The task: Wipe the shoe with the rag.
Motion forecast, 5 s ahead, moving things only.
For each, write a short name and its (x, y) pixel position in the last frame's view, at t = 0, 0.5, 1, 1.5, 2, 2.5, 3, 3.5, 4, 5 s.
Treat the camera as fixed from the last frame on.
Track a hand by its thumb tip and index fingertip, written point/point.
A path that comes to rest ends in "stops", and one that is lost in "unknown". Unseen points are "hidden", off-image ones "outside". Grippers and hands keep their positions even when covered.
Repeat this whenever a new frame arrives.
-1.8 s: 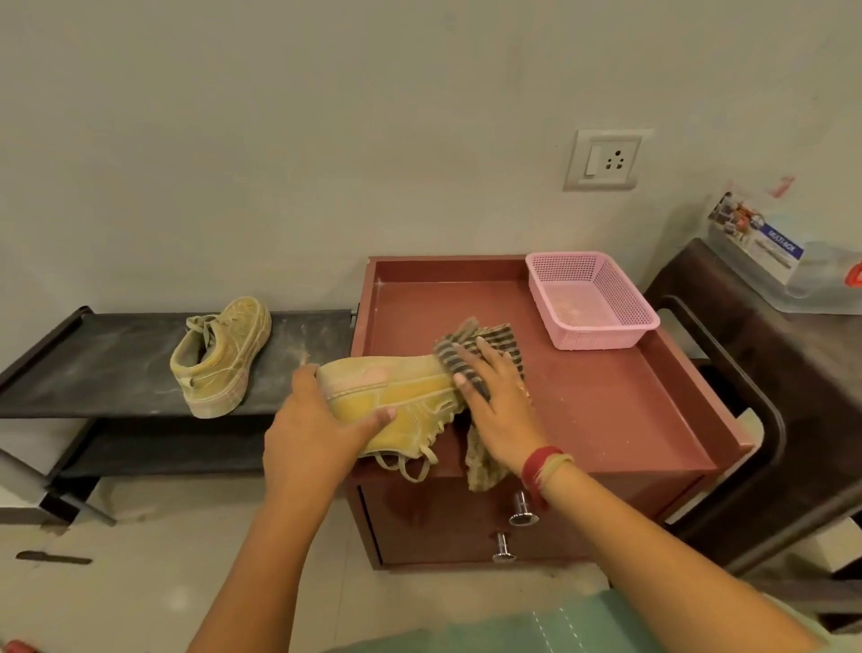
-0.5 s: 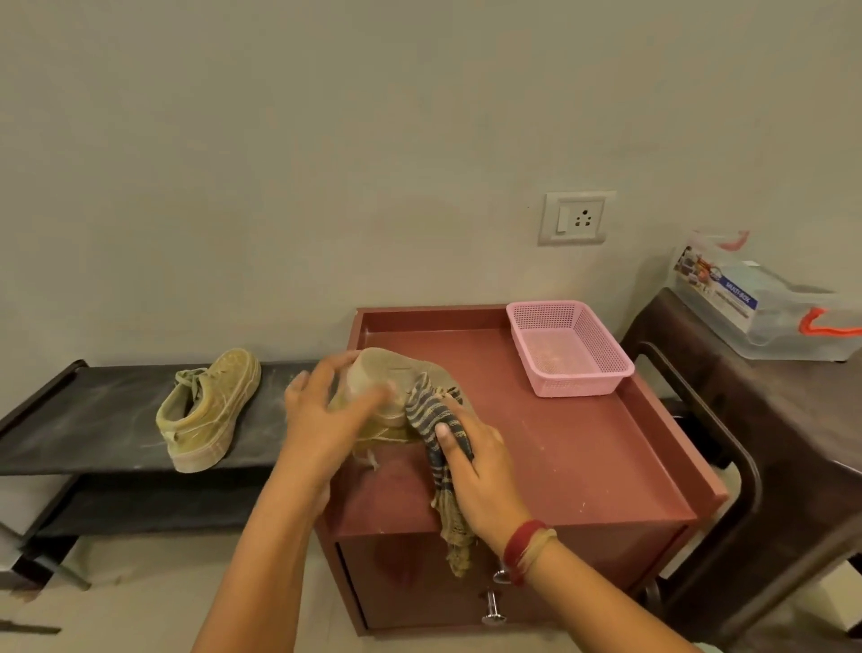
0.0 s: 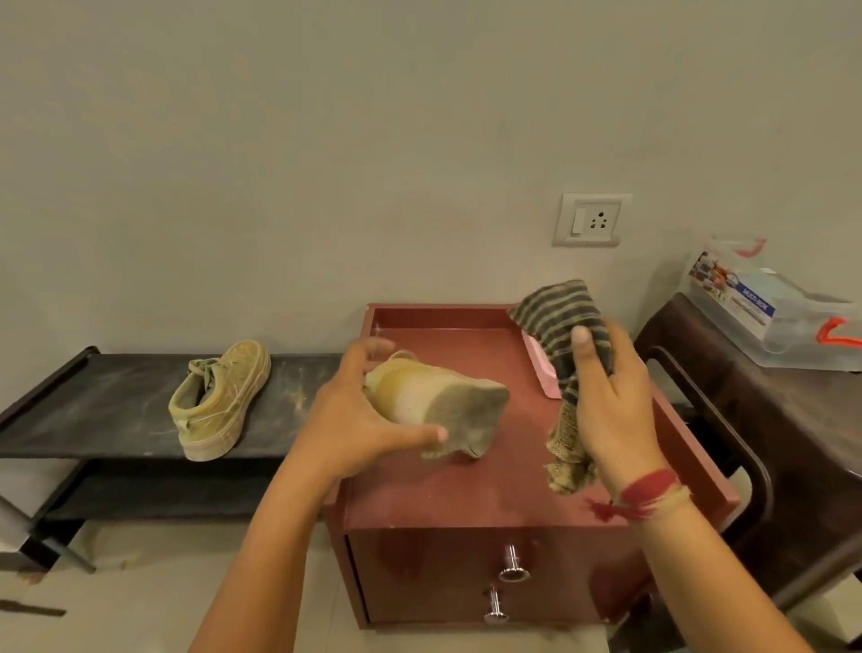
yellow sneaker: (431, 401) (405, 385) (436, 380) (384, 393) (377, 395) (348, 390) (288, 405) (288, 417) (314, 430) (323, 426)
striped rag: (566, 364) (461, 415) (499, 422) (447, 404) (449, 420) (422, 427) (356, 439) (364, 444) (405, 449) (404, 431)
left hand: (450, 437)/(402, 347) (449, 441)/(408, 349) (489, 404)/(446, 339) (433, 431)/(415, 345) (410, 430)/(387, 348) (385, 419)/(348, 358) (329, 441)/(313, 370) (317, 450)/(294, 386) (306, 469)/(302, 397) (334, 478)/(313, 380)
right hand: (574, 326)/(562, 306) (456, 433)/(424, 403) (492, 367)/(470, 349) (440, 403)/(416, 381) (447, 371)/(421, 355) (418, 373)/(397, 356) (351, 434)/(326, 404) (353, 434)/(334, 398) (386, 425)/(374, 398) (363, 459)/(347, 421)

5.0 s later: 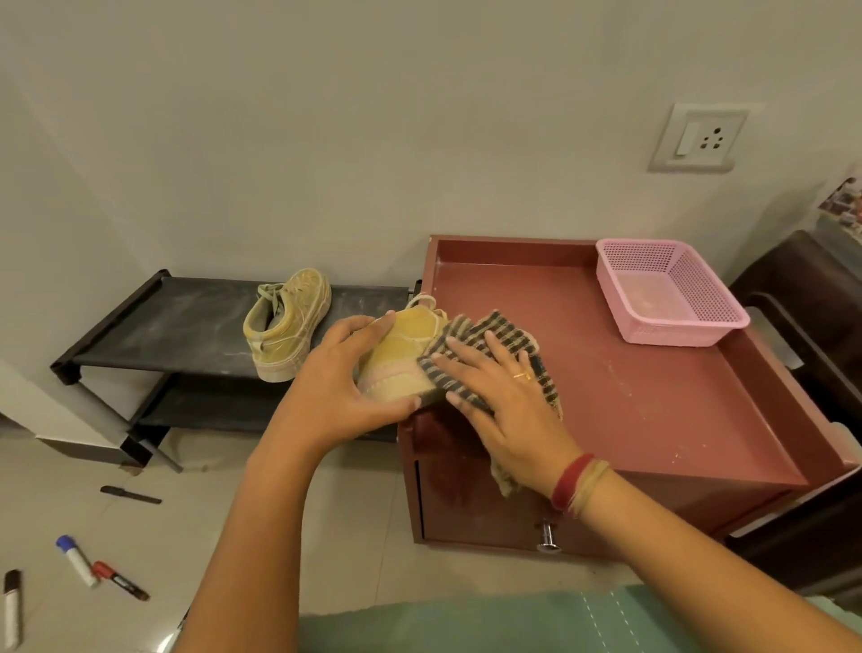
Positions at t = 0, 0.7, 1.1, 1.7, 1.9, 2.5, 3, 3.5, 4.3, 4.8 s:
yellow sneaker: (407, 353) (409, 354) (430, 357) (454, 359) (460, 357) (456, 357) (470, 356) (481, 353) (470, 352) (463, 355)
striped rag: (492, 364) (492, 364) (501, 382) (531, 372) (539, 387) (524, 370) (538, 391) (580, 381) (559, 394) (562, 388)
left hand: (421, 405)/(394, 306) (436, 384)/(413, 331) (436, 378)/(408, 321) (452, 372)/(431, 331) (449, 370)/(441, 333) (454, 366)/(444, 337) (454, 372)/(448, 346) (469, 368)/(468, 343) (475, 368)/(469, 353) (468, 376)/(476, 365)
right hand: (450, 388)/(430, 350) (456, 386)/(434, 351) (483, 358)/(464, 329) (507, 361)/(490, 338) (522, 343)/(508, 321) (496, 346)/(481, 327) (529, 346)/(520, 325) (564, 327)/(549, 314) (541, 347)/(529, 323) (535, 360)/(526, 332)

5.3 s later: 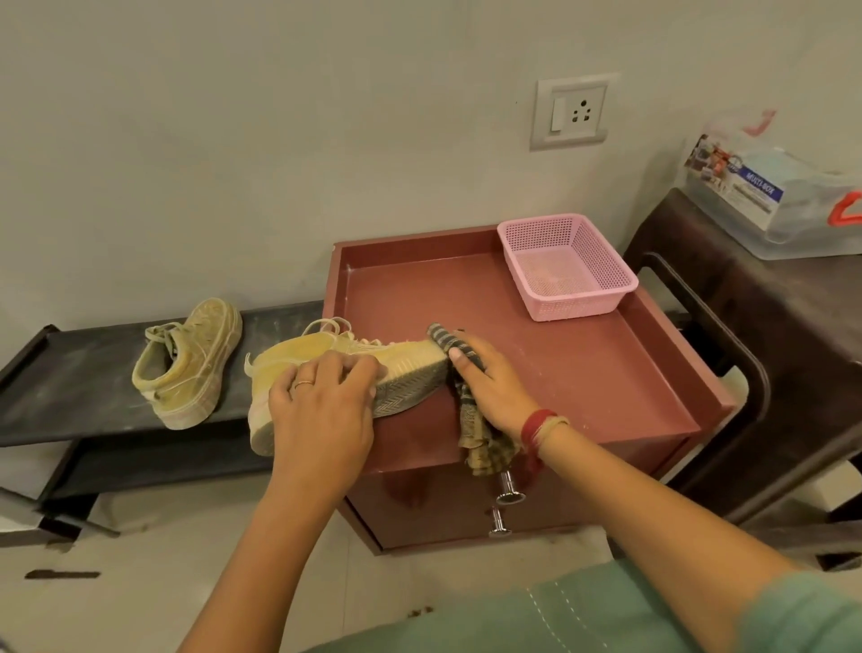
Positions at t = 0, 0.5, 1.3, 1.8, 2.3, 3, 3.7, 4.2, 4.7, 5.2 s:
yellow sneaker: (357, 374) (359, 376) (292, 385) (311, 376) (303, 372) (325, 383) (345, 375) (355, 377) (369, 379) (372, 383)
striped rag: (471, 400) (466, 392) (336, 381) (375, 380) (345, 375) (441, 397) (443, 408) (432, 381) (450, 394) (460, 402)
left hand: (355, 396)/(368, 377) (348, 381)/(335, 367) (300, 453)/(270, 343) (327, 436)/(280, 322) (324, 435)/(289, 320) (284, 452)/(259, 335) (358, 421)/(317, 322) (393, 393)/(369, 342) (368, 366)/(350, 319) (393, 394)/(359, 329)
right hand: (449, 347)/(439, 327) (448, 344)/(437, 335) (305, 407)/(292, 365) (367, 387)/(345, 346) (324, 417)/(301, 362) (420, 353)/(427, 337) (431, 362)/(434, 331) (408, 393)/(396, 353) (424, 382)/(413, 350) (441, 384)/(432, 350)

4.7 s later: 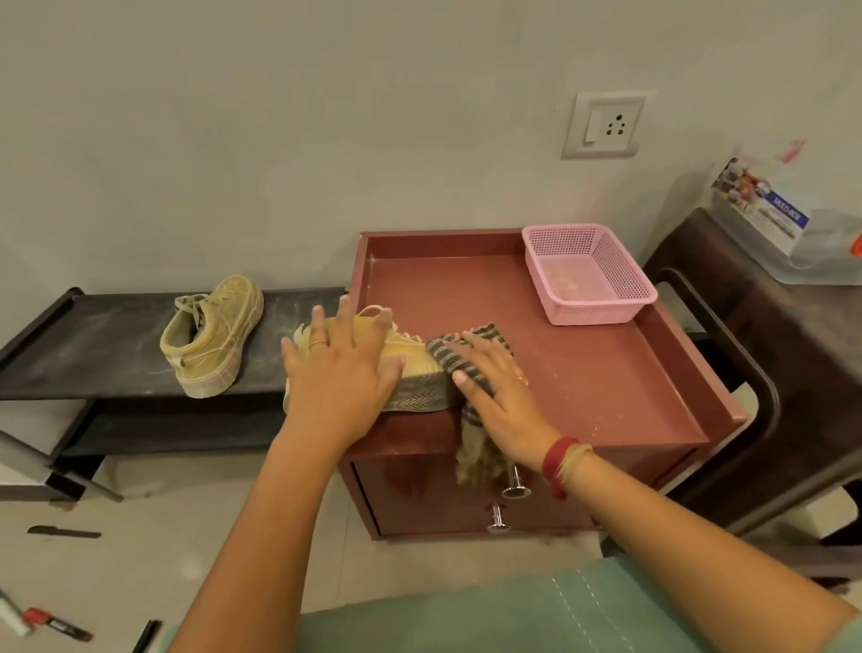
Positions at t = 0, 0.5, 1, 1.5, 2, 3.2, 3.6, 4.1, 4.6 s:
yellow sneaker: (397, 364) (399, 367) (398, 367) (388, 361) (376, 351) (371, 353) (377, 351) (373, 347) (375, 341)
striped rag: (474, 384) (482, 393) (475, 379) (479, 406) (464, 347) (443, 353) (472, 318) (466, 327) (491, 320)
left hand: (398, 350)/(383, 304) (420, 379)/(390, 315) (413, 415)/(377, 312) (407, 406)/(386, 306) (415, 379)/(355, 308) (407, 382)/(387, 336) (404, 376)/(378, 334) (392, 370)/(366, 328) (378, 366)/(350, 323)
right hand: (451, 370)/(442, 340) (467, 374)/(459, 341) (454, 387)/(447, 349) (476, 358)/(467, 344) (447, 383)/(429, 337) (440, 385)/(416, 341) (458, 340)/(452, 289) (455, 344)/(446, 290) (487, 300)/(473, 268)

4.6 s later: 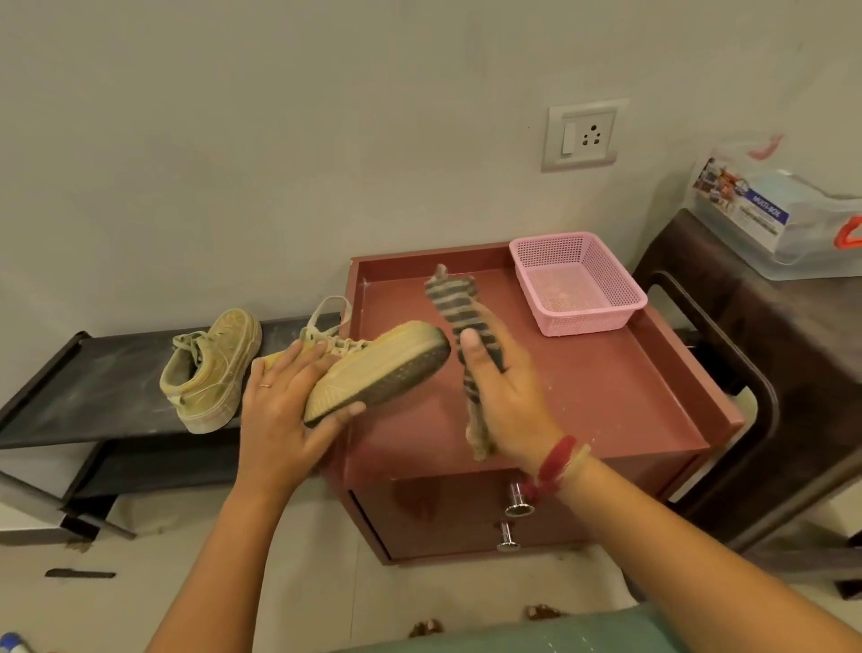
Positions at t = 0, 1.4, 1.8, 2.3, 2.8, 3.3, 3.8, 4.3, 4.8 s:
yellow sneaker: (361, 369) (392, 426) (426, 414) (413, 392) (360, 411) (386, 418) (385, 413) (259, 437) (254, 357)
striped rag: (467, 343) (562, 342) (505, 384) (490, 370) (510, 369) (485, 413) (487, 430) (535, 423) (522, 420)
left hand: (364, 394)/(337, 353) (369, 365)/(276, 331) (390, 376)/(360, 325) (425, 398)/(342, 273) (310, 351)/(273, 366) (338, 406)/(287, 328) (283, 425)/(349, 359) (194, 529)/(201, 381) (288, 427)/(226, 343)
right hand: (461, 324)/(446, 294) (586, 291)/(572, 282) (510, 330)/(491, 337) (499, 346)/(479, 342) (528, 317)/(516, 312) (491, 361)/(476, 361) (474, 377)/(464, 366) (482, 457)/(456, 412) (437, 439)/(434, 403)

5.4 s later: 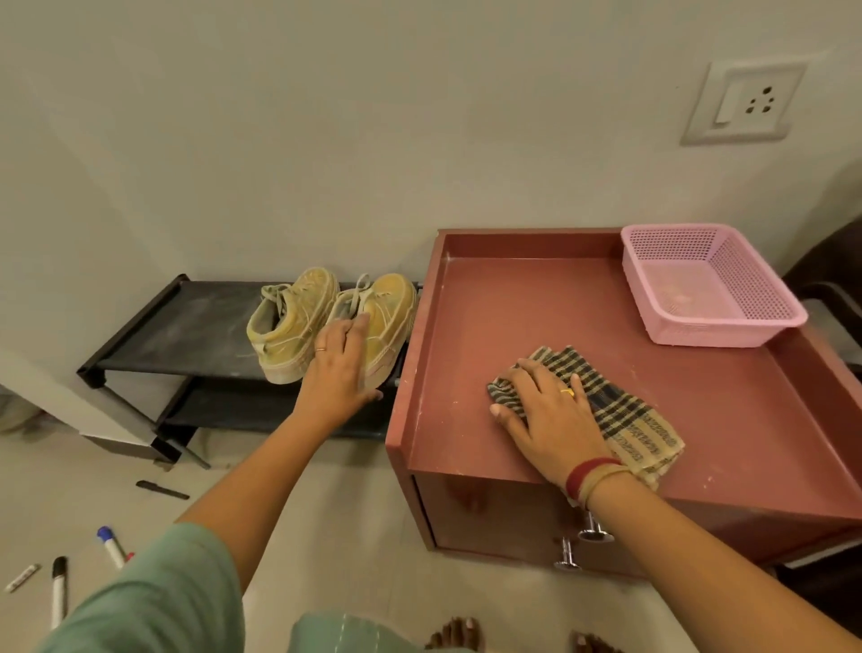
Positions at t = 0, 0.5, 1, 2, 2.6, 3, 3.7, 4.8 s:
yellow sneaker: (377, 323) (358, 320) (358, 330) stops
yellow sneaker: (291, 323) (291, 323) (291, 323) (407, 262) (523, 366) (503, 391) (496, 402) (468, 390)
striped rag: (599, 411) (593, 413) (587, 408) (631, 421) (617, 371) (549, 388) (535, 374) (526, 377)
left hand: (383, 399)/(366, 318) (367, 398)/(361, 326) (340, 383)/(301, 311) (384, 359)/(352, 208) (539, 450)/(487, 282) (527, 471)/(474, 296) (517, 456)/(463, 318) (483, 467)/(450, 337)
right hand: (494, 400)/(500, 376) (496, 419)/(497, 377) (496, 415)/(498, 374) (576, 404)/(563, 375) (637, 353)/(621, 285) (514, 375)/(490, 339) (497, 386)/(470, 364) (493, 374)/(474, 352)

